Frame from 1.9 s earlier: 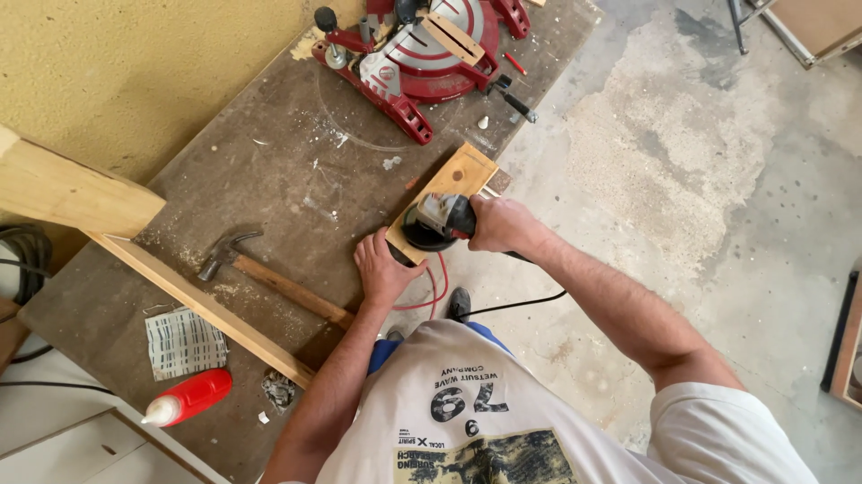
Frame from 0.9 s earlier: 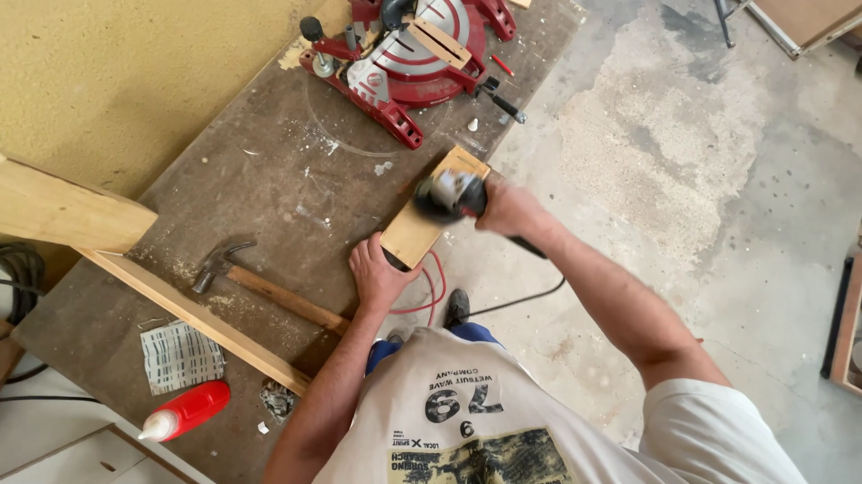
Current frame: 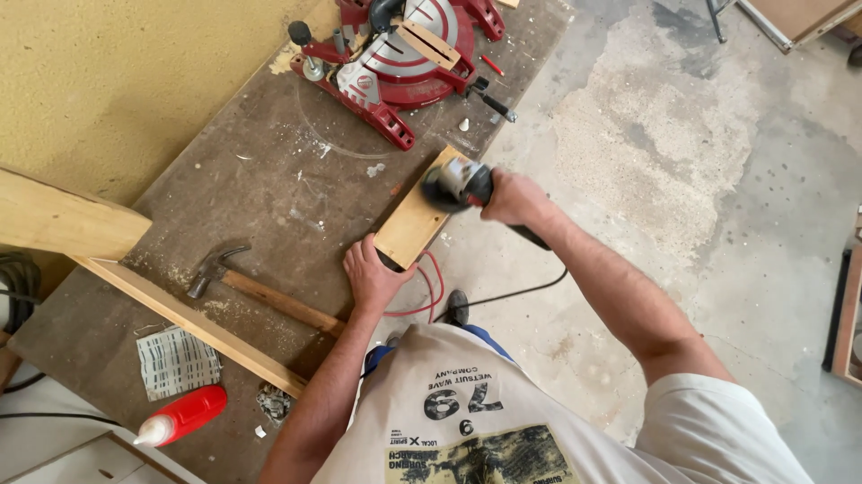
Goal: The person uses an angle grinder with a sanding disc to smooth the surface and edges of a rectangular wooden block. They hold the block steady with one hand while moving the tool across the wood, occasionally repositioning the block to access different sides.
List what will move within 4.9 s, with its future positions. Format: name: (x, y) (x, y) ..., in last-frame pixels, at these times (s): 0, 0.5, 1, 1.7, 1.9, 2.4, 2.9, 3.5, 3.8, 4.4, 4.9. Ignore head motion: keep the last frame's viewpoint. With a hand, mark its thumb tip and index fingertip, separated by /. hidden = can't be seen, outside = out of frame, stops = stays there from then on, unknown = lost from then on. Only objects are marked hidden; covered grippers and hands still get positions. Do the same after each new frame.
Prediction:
angle grinder: (473, 187) (474, 183) (465, 184) (469, 204) (486, 185) (484, 208) (496, 199) (488, 185) (474, 211) (502, 196) (551, 243)
left hand: (414, 266)/(373, 236) (415, 266)/(373, 237) (415, 265)/(372, 236) (415, 264)/(372, 236) (416, 266)/(372, 236) (415, 265)/(372, 236) (416, 264)/(372, 236) (416, 263)/(373, 236) (416, 264)/(373, 236) (416, 263)/(373, 235) (424, 273)/(395, 236)
right hand: (486, 222)/(492, 193) (481, 218)/(491, 188) (473, 218)/(479, 189) (477, 234)/(486, 209) (489, 219)/(502, 192) (493, 240)/(504, 211) (499, 232)/(514, 205) (494, 219)/(503, 192) (481, 245)/(489, 217) (497, 225)/(516, 201) (529, 270)/(553, 254)

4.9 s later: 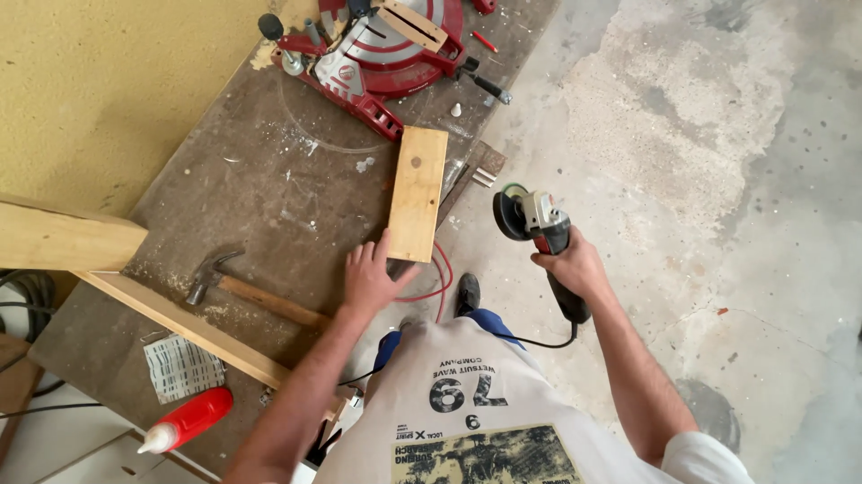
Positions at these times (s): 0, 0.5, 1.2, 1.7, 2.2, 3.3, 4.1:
angle grinder: (550, 234) (581, 251) (497, 226) (450, 206) (443, 199) (459, 209) (498, 200)
left hand: (420, 268)/(387, 232) (413, 174)/(451, 165) (410, 261)/(366, 224) stops
right hand: (526, 263)/(553, 244) (555, 279)/(581, 268) (502, 258)/(516, 227) (470, 234)/(474, 201) (461, 226)/(465, 193) (475, 246)/(483, 213) (490, 237)/(511, 211)

